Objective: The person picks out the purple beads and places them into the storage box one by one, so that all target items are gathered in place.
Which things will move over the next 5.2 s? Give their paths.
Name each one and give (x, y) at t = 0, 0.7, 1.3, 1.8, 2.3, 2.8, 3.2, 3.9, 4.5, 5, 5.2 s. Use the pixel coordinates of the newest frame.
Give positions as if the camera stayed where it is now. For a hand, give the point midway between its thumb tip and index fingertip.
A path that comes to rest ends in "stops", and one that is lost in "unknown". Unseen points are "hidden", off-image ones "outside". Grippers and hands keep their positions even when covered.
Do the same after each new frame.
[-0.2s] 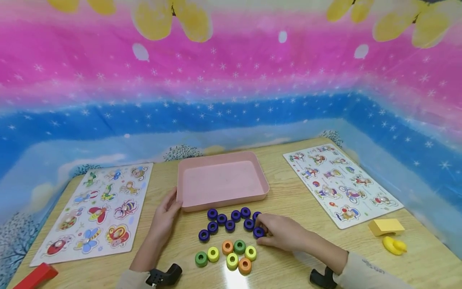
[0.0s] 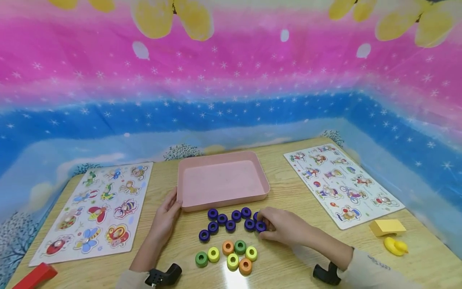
purple bead: (261, 226) (246, 186) (248, 190) stops
purple bead: (257, 216) (257, 216) (257, 216) (257, 216) (258, 219) (257, 188) (248, 174) (244, 177) stops
right hand: (260, 227) (247, 187) (249, 186) (263, 202) (259, 220) (258, 190) (248, 175) (246, 176) (252, 191) (253, 227) (250, 228)

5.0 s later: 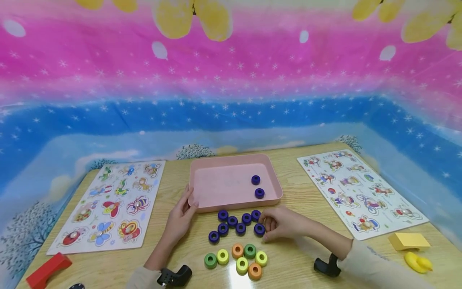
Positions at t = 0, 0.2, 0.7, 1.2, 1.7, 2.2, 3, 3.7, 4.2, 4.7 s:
purple bead: (259, 230) (258, 230) (259, 206) (259, 165) (255, 169) stops
purple bead: (256, 215) (256, 215) (256, 215) (256, 215) (256, 215) (256, 215) (256, 215) (257, 209) (246, 191) (245, 194)
right hand: (263, 232) (260, 232) (261, 207) (260, 167) (256, 171) (257, 167) (259, 214) (258, 211) (247, 192) (246, 195)

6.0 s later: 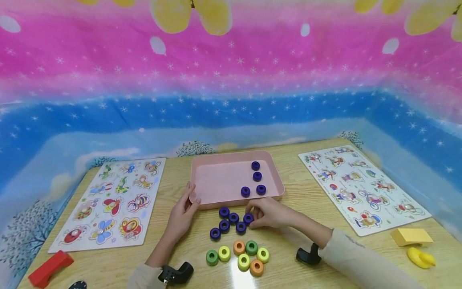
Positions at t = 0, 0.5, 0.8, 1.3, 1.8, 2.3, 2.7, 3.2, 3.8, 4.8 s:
purple bead: (248, 218) (253, 189) (247, 175) (243, 179) stops
purple bead: (241, 227) (241, 227) (241, 227) (241, 227) (241, 227) (241, 227) (240, 227) (242, 195) (243, 167) (243, 169)
right hand: (250, 220) (254, 191) (248, 176) (245, 179) (246, 177) (249, 220) (243, 230) (243, 196) (244, 167) (245, 166)

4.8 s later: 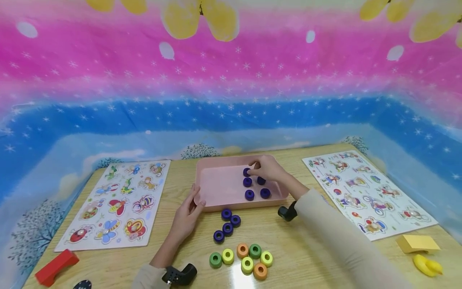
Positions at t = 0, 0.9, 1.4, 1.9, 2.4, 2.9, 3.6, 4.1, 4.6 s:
purple bead: (235, 221) (236, 221) (239, 214) (231, 191) (230, 196) stops
purple bead: (227, 229) (227, 229) (227, 229) (227, 229) (227, 229) (227, 229) (227, 229) (232, 214) (230, 180)
right hand: (249, 169) (238, 222) (240, 215) (232, 193) (231, 196) (233, 194) (231, 230) (233, 214) (230, 181)

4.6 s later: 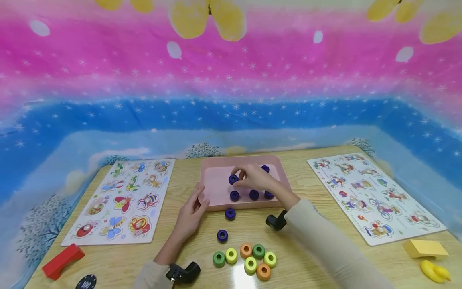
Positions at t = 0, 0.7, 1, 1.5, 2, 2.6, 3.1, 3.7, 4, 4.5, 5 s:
purple bead: (222, 235) (222, 235) (222, 235) (222, 235) (222, 236) (229, 215) (239, 175) (240, 171) (239, 172) stops
right hand: (234, 180) (236, 181) (235, 186) (232, 227) (225, 237) (231, 216) (241, 176) (241, 171) (240, 172) (240, 171) (237, 191)

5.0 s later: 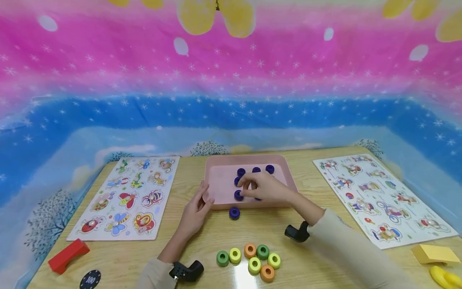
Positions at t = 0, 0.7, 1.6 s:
purple bead: (235, 213) (232, 217) (228, 191)
right hand: (242, 190) (237, 220) (230, 192)

